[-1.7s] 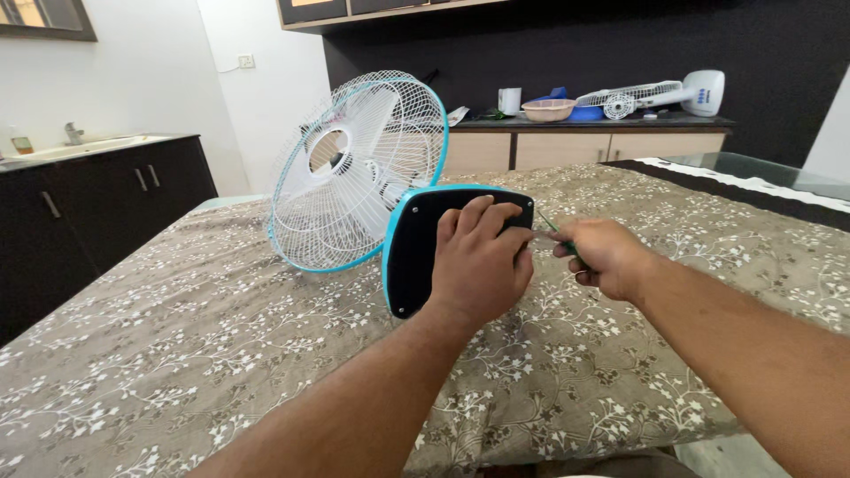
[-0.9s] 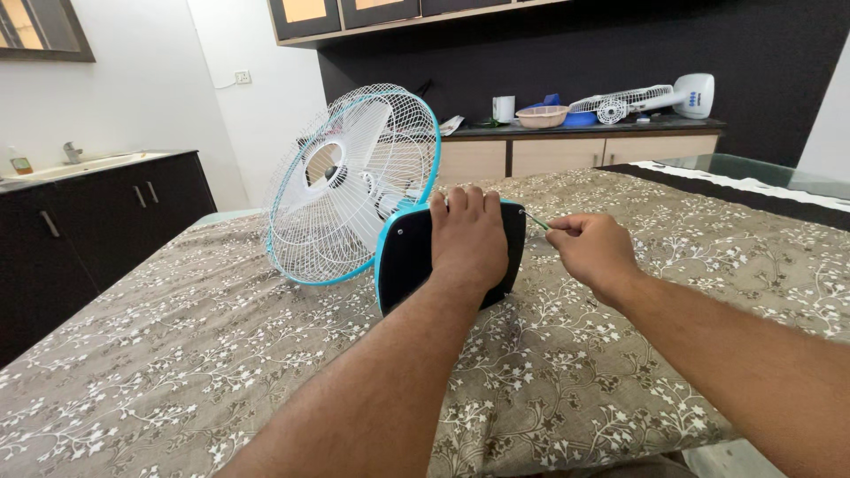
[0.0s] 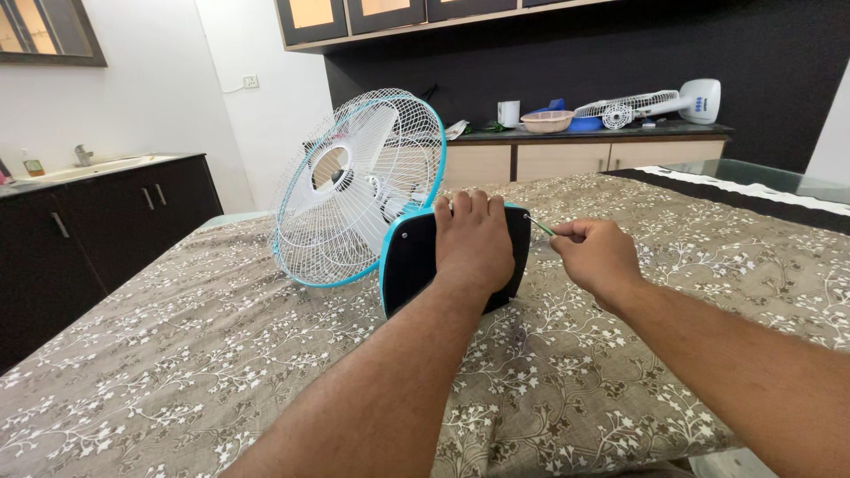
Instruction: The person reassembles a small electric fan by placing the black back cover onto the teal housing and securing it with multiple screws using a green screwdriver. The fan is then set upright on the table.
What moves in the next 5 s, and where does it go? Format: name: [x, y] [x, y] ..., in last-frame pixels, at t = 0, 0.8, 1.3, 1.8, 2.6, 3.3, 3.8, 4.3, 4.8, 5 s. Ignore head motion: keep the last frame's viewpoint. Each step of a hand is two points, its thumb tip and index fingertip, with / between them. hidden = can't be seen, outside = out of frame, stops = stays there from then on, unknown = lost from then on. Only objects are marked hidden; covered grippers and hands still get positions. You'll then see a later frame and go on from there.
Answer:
green screwdriver: [550, 232] [549, 234] [551, 232] [556, 234] [543, 228] [541, 231] [557, 246] [540, 304] [533, 311] [534, 312]
left hand: [493, 239]/[490, 196] [493, 243]/[489, 199] [493, 244]/[490, 199] [496, 252]/[487, 202] [499, 263]/[486, 203] [499, 258]/[488, 204] [504, 266]/[491, 202] [459, 262]/[430, 204] [424, 315]/[370, 274] [427, 317]/[392, 297]
right hand: [553, 242]/[554, 237] [553, 241]/[554, 237] [553, 241]/[556, 235] [550, 237]/[552, 233] [546, 237]/[552, 239] [533, 237]/[539, 243] [545, 226]/[542, 240] [542, 312]/[543, 311] [534, 322]/[537, 314] [532, 321]/[536, 314]

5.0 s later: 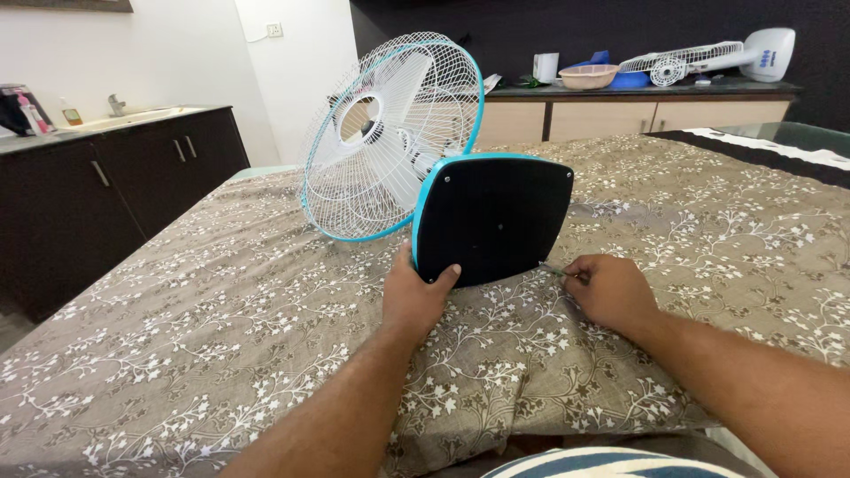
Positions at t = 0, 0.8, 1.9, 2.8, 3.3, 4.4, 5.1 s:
left hand: [457, 270]/[422, 249] [453, 269]/[432, 261] stops

